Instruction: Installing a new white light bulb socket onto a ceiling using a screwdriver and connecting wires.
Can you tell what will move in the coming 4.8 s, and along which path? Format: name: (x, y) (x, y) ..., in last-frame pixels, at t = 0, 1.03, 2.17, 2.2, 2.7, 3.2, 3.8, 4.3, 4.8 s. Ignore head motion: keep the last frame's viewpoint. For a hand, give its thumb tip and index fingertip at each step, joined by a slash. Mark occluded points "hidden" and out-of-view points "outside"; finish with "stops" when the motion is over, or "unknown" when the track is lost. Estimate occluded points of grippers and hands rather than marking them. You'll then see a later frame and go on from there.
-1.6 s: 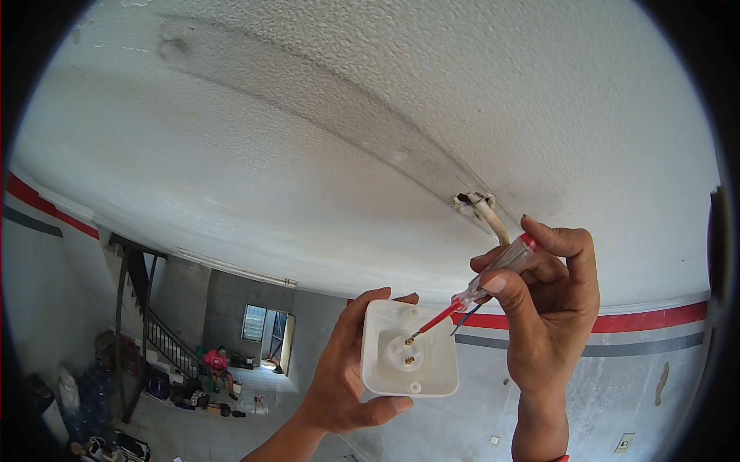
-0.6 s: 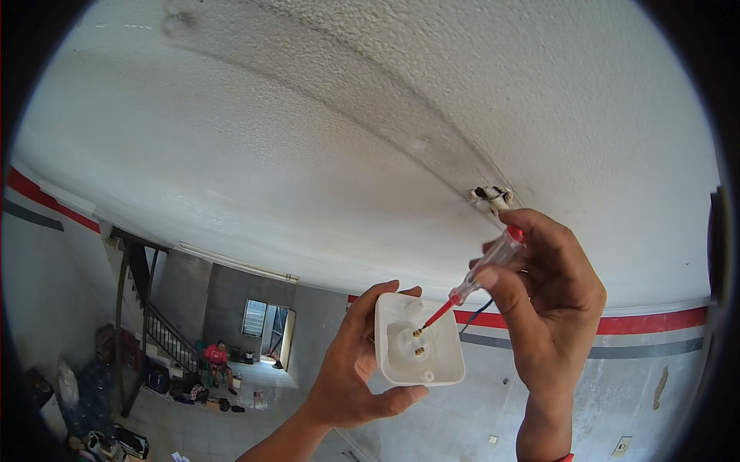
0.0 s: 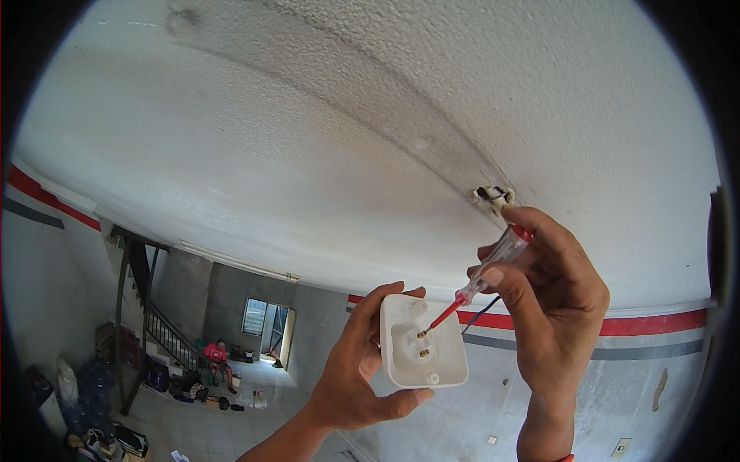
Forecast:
white square light bulb socket: hidden (367, 326) (410, 332) (411, 331) (412, 328) (416, 326) (418, 323) (423, 327) (424, 324)
clear and red screwdriver: (480, 280) (525, 322) (469, 328) (469, 327) (468, 325) (473, 330) (475, 326) (549, 274) (487, 245)
cream cable with blue and black wires: (499, 208) (514, 242) (493, 246) (493, 246) (491, 246) (497, 249) (495, 246) (497, 253) (497, 253)
right hand: (497, 270)/(509, 208) (501, 313)/(493, 306) (461, 321)/(450, 309) (460, 321)/(450, 309) (455, 318)/(448, 305) (456, 320)/(450, 302) (455, 320)/(450, 295) (575, 254)/(574, 175) (507, 227)/(529, 163)

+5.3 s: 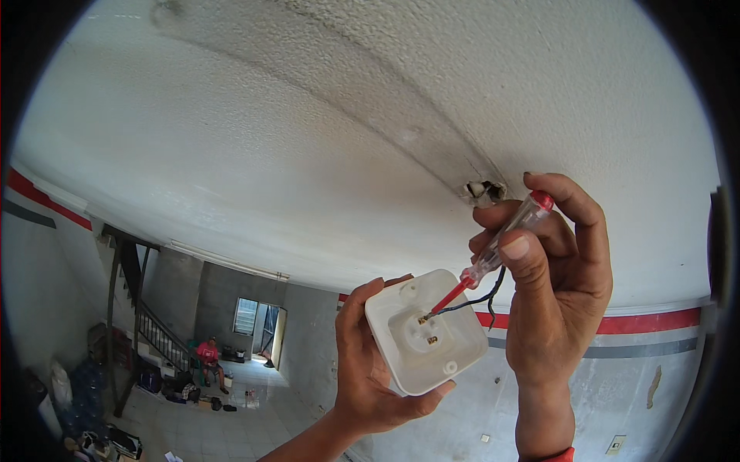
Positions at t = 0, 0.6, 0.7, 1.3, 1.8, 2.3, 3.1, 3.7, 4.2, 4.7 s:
white square light bulb socket: (425, 331) (424, 331) (423, 331) (419, 329) (417, 328) (415, 330) (411, 332) (403, 326) (416, 326) (417, 326)
clear and red screwdriver: (491, 255) (476, 256) (481, 260) (467, 248) (469, 251) (465, 247) (468, 320) (445, 324) (532, 290) (493, 253)
cream cable with blue and black wires: (501, 278) (501, 278) (501, 278) (501, 278) (501, 278) (501, 278) (494, 231) (491, 240) (484, 246) (484, 246)
right hand: (516, 236)/(532, 171) (482, 246)/(513, 167) (479, 251)/(513, 173) (475, 235)/(490, 162) (477, 237)/(498, 168) (471, 247)/(500, 165) (470, 323)/(460, 300) (456, 322)/(447, 305) (524, 294)/(500, 246) (515, 232)/(534, 157)

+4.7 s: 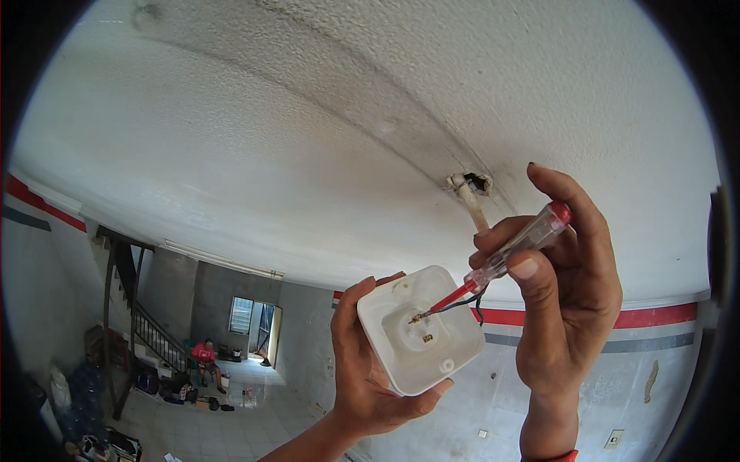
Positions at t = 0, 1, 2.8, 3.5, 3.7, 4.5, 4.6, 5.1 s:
white square light bulb socket: (421, 331) (422, 331) hidden (415, 326) (413, 325) (409, 324) (404, 324) (410, 323)
clear and red screwdriver: (499, 261) (498, 258) (464, 243) (468, 230) (466, 227) (484, 235) (470, 235) (471, 232)
right hand: (523, 242)/(541, 165) (538, 244)/(538, 159) (463, 243)/(483, 152) (448, 250)/(461, 179) (432, 239)/(467, 167) (451, 246)/(477, 169) (430, 250)/(460, 178) (443, 244)/(482, 155)

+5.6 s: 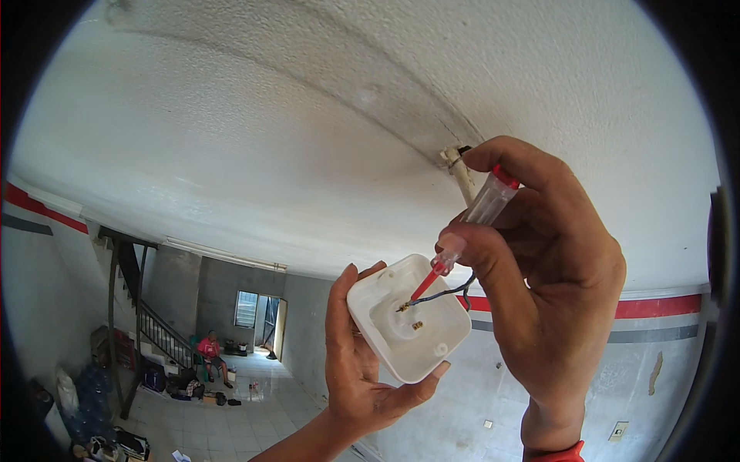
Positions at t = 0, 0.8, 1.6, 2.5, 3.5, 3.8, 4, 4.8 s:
clear and red screwdriver: (467, 228) (490, 233) (487, 220) (477, 239) (487, 231) (567, 265) (553, 280) (518, 312)
cream cable with blue and black wires: (469, 195) (469, 195) (469, 195) (469, 195) (469, 195) (469, 195) (469, 195) (481, 247)
left hand: (446, 371)/(345, 268) (461, 370)/(357, 273) (455, 367)/(348, 267) (449, 365)/(346, 269) (446, 360)/(345, 271) (453, 375)/(351, 273) (450, 382)/(348, 276) (443, 387)/(339, 280)
right hand: (450, 241)/(473, 159) (464, 237)/(510, 166) (455, 225)/(506, 159) (465, 220)/(499, 159) (468, 237)/(503, 185) (577, 243)/(598, 192) (481, 304)/(485, 273) (464, 309)/(458, 293)

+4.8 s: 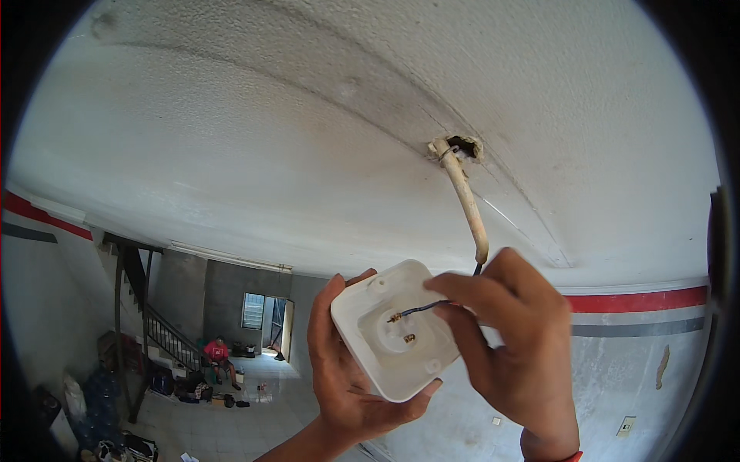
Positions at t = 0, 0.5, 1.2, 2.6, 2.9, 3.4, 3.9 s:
white square light bulb socket: (397, 330) (385, 328) (381, 313) (409, 328) (415, 331) (419, 321) (419, 328)
clear and red screwdriver: (522, 315) (506, 328) hidden (545, 311) (547, 306) hidden hidden
cream cable with blue and black wires: (481, 247) (473, 252) (479, 259) (514, 278) (523, 286) (525, 274) (523, 280)
left hand: (443, 391)/(337, 282) (413, 391)/(320, 266) (394, 376)/(322, 244) (411, 397)/(359, 244) (416, 397)/(370, 251) (421, 387)/(368, 248) (425, 392)/(367, 257)
right hand: (466, 311)/(458, 296) (471, 311)/(469, 297) (486, 337)/(478, 320) (473, 348)/(476, 337) (473, 358)/(485, 352) (462, 340)/(477, 331) (465, 350)/(481, 341)

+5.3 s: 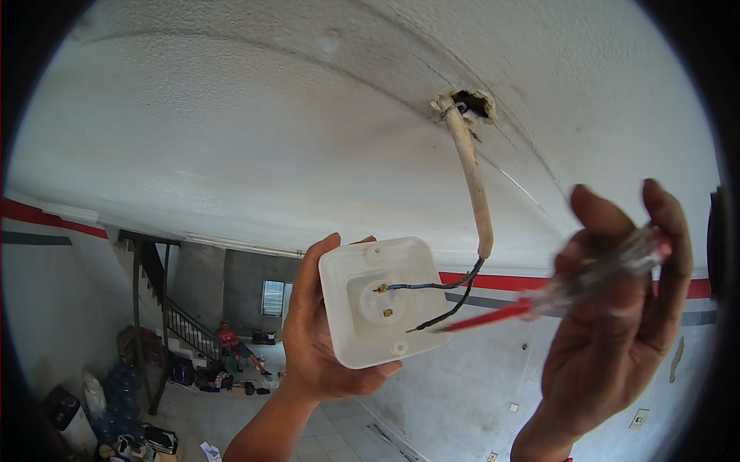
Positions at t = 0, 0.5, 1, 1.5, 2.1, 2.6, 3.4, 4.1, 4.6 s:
white square light bulb socket: (384, 303) (393, 308) (404, 311) (411, 312) (413, 305) (424, 308) (422, 310) (434, 316) (434, 320)
clear and red screwdriver: (561, 291) (497, 279) (508, 284) (513, 289) (499, 289) (512, 272) (527, 330) hidden hidden
cream cable with blue and black wires: (486, 244) (486, 244) (486, 244) (486, 244) (486, 244) (486, 244) (519, 254) (525, 256) (527, 262)
left hand: (404, 372)/(324, 238) (404, 375)/(337, 241) (415, 377)/(350, 243) (422, 376)/(357, 241) (426, 367)/(361, 238) (433, 369)/(368, 242) (438, 369)/(371, 247) (456, 373)/(380, 262) (454, 375)/(379, 263)
right hand: (618, 287)/(643, 176) (537, 266)/(563, 187) (551, 271)/(571, 194) (558, 275)/(577, 201) (506, 299)/(539, 194) (534, 260)/(551, 166) (481, 328)/(486, 310) (488, 316)/(487, 309) (490, 323)/(487, 317)

